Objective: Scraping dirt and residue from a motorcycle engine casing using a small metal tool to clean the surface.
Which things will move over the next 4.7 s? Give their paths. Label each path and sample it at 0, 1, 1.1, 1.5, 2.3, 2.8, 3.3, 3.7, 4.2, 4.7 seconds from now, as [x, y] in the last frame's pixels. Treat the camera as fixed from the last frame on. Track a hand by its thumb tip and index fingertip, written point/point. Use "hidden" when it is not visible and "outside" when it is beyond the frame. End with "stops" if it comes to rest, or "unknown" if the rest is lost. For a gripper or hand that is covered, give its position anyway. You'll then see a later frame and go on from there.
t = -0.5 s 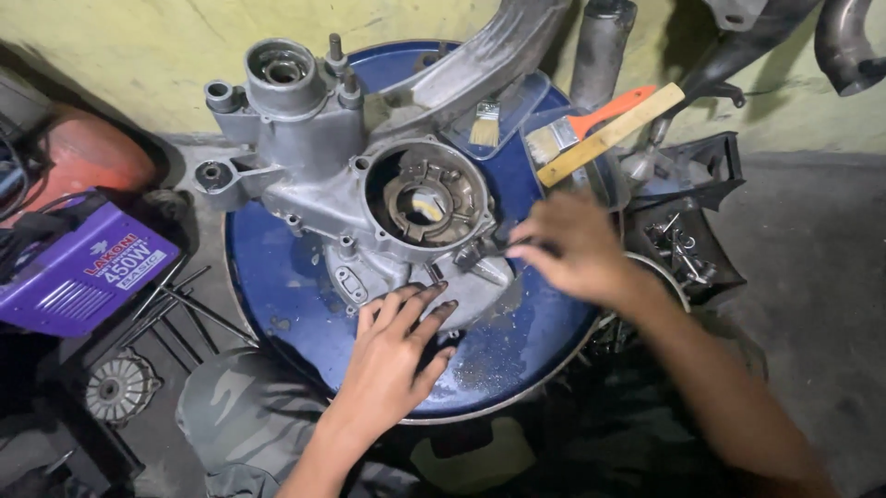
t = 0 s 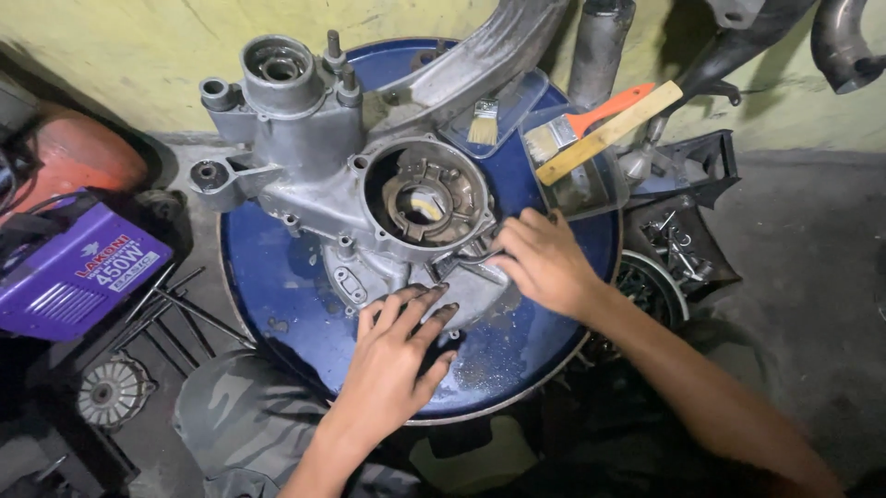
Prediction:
small black-handled wire brush tool: [486, 253] [465, 279] [463, 280] [475, 278] [475, 279] [476, 295] [480, 294] [478, 292] [475, 275] [470, 283]
right hand: [489, 257]/[503, 252] [485, 308]/[461, 275] [482, 307]/[460, 293] [472, 307]/[459, 291] [484, 303]/[472, 289] [477, 307]/[468, 285] [479, 306]/[475, 285] [489, 305]/[482, 280] [504, 310]/[476, 276] [487, 312]/[472, 281]

